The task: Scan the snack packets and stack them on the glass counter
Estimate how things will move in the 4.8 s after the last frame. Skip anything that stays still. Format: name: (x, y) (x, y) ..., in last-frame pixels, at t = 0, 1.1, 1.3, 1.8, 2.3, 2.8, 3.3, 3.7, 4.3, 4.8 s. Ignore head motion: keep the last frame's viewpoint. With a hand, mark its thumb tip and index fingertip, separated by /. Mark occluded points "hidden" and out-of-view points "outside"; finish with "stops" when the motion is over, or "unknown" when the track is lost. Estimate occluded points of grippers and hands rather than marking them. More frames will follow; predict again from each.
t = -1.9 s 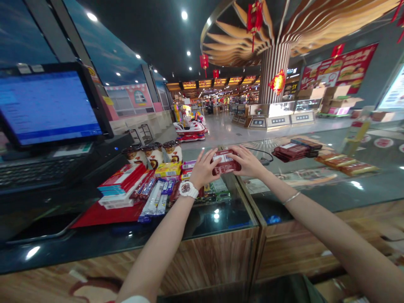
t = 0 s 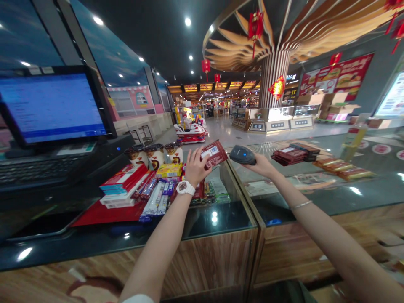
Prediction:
dark red snack packet stack: (213, 155) (208, 155) (208, 154) (215, 158) (221, 160) (222, 161) (225, 163) (217, 173) (190, 187) (189, 189)
handheld barcode scanner: (244, 156) (239, 157) (239, 158) (241, 158) (248, 166) (249, 168) stops
left hand: (210, 166)/(210, 156) (205, 167)/(206, 158) (206, 167)/(206, 158) (212, 169)/(212, 160) (215, 172)/(215, 163) (216, 173)/(218, 164) (219, 175)/(221, 166) (211, 185)/(213, 171) (181, 197)/(187, 182) (183, 200)/(189, 187)
right hand: (243, 165)/(241, 157) (238, 167)/(237, 164) (238, 168)/(237, 164) (245, 168)/(242, 158) (255, 170)/(247, 163) (257, 172)/(247, 165) (235, 173)/(233, 149) (225, 182)/(216, 162) (194, 198)/(188, 178) (194, 203)/(189, 183)

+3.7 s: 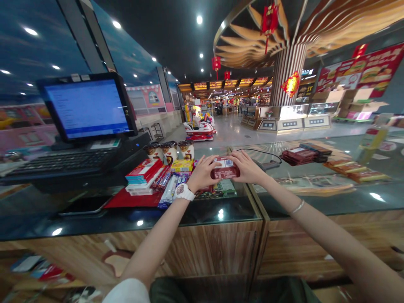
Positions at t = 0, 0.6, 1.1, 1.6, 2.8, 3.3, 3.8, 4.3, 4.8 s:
dark red snack packet stack: (225, 168) (200, 180) (200, 182) (200, 187) (200, 185) (201, 182) (190, 178) stops
left hand: (219, 179)/(221, 167) (192, 188)/(198, 176) (193, 191)/(199, 181) (192, 193)/(194, 186) (190, 193)/(193, 183) (192, 182)/(193, 179) (229, 174)/(233, 170) (281, 164)/(286, 159) (299, 165)/(295, 157)
right hand: (233, 178)/(225, 159) (204, 190)/(199, 172) (203, 194)/(199, 177) (207, 195)/(202, 186) (207, 194)/(204, 179) (208, 189)/(207, 173) (241, 175)/(232, 158) (289, 165)/(284, 150) (309, 158)/(308, 151)

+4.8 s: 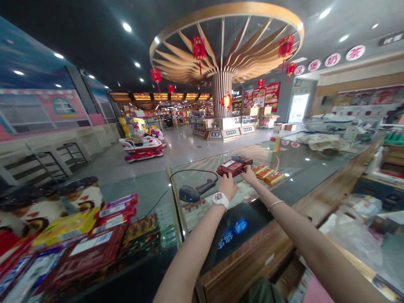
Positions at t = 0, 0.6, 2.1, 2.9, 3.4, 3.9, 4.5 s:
dark red snack packet stack: (230, 168) (230, 168) (224, 178) (221, 177) (221, 177) (221, 177) (225, 182)
black and blue snack packet stack: (243, 160) (243, 160) (243, 160) (240, 166) (239, 170) stops
red-orange snack bar packets: (259, 170) (259, 170) (259, 170) (259, 170) (259, 170) (263, 178) (247, 186)
left hand: (235, 184)/(232, 177) (214, 180)/(216, 181) (226, 192)/(216, 178) (238, 183)/(233, 171) (237, 184)/(235, 171) (237, 184)/(234, 171) (243, 189)/(243, 179)
right hand: (242, 173)/(241, 167) (242, 166)/(239, 162) (227, 177)/(229, 169) unknown

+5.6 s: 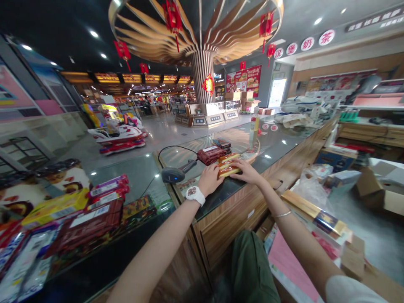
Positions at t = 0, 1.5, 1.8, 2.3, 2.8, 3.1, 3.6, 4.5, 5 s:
orange snack bar packets: (229, 168) (132, 177) (129, 184) (130, 185) (136, 184) (138, 184) (138, 181) (137, 180) (132, 181)
left hand: (223, 177)/(221, 172) (129, 186)/(125, 175) (126, 193)/(123, 182) (120, 195)/(121, 182) (129, 195)/(134, 181) (128, 195)/(134, 181) (130, 191)/(133, 179) (127, 192)/(127, 180) (127, 192)/(127, 179)
right hand: (229, 176)/(228, 167) (134, 184)/(130, 172) (132, 193)/(127, 174) (138, 177)/(144, 174) (136, 177)/(143, 177) (141, 175)/(147, 174) (142, 171)/(150, 172) (143, 175)/(149, 173) (189, 171)/(177, 166)

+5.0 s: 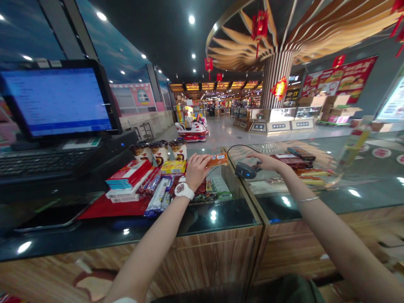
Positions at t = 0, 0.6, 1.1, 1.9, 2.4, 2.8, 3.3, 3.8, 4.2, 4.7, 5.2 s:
handheld barcode scanner: (247, 170) (246, 170) (239, 160) (243, 153) (241, 154) (240, 155) (240, 156) (239, 167) (242, 171) (243, 174) (243, 174)
orange snack bar packets: (216, 160) (217, 161) (212, 157) (210, 152) (210, 152) (210, 153) (210, 152) (213, 152) (216, 155) (222, 157) (229, 163)
left hand: (211, 167)/(213, 157) (212, 167)/(214, 158) (208, 164)/(209, 155) (206, 158)/(207, 150) (205, 158)/(207, 151) (205, 158)/(206, 152) (205, 158)/(207, 151) (208, 159)/(209, 151) (211, 161)/(214, 153) (215, 163)/(219, 155) (224, 169)/(227, 160)
right hand: (258, 167)/(246, 159) (255, 173)/(243, 168) (246, 166)/(239, 157) (243, 162)/(244, 162) (242, 164)/(240, 162) (241, 165)/(238, 159) (241, 166)/(238, 158) (248, 174)/(239, 167) (249, 176)/(241, 171) (248, 166)/(240, 155) (236, 168)/(232, 161)

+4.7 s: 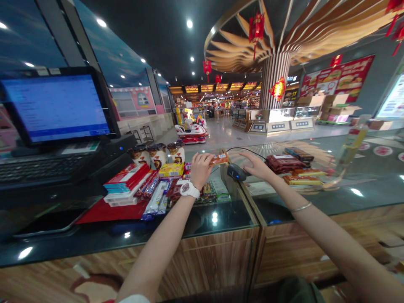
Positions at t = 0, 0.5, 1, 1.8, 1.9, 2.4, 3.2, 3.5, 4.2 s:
orange snack bar packets: (218, 159) (226, 166) (204, 175) (152, 175) (153, 175) (151, 180) (145, 180) stops
left hand: (212, 165)/(215, 157) (221, 171)/(224, 162) (196, 181)/(203, 171) (152, 181)/(150, 178) (152, 182)/(150, 179) (155, 184)/(152, 181) (173, 183)/(172, 171) (203, 184)/(203, 172) (275, 189)/(281, 177)
right hand: (245, 168)/(237, 156) (233, 170)/(228, 163) (215, 178)/(210, 172) (169, 188)/(158, 177) (168, 188)/(158, 177) (167, 189)/(158, 179) (186, 187)/(178, 170) (215, 187)/(207, 169) (288, 187)/(283, 168)

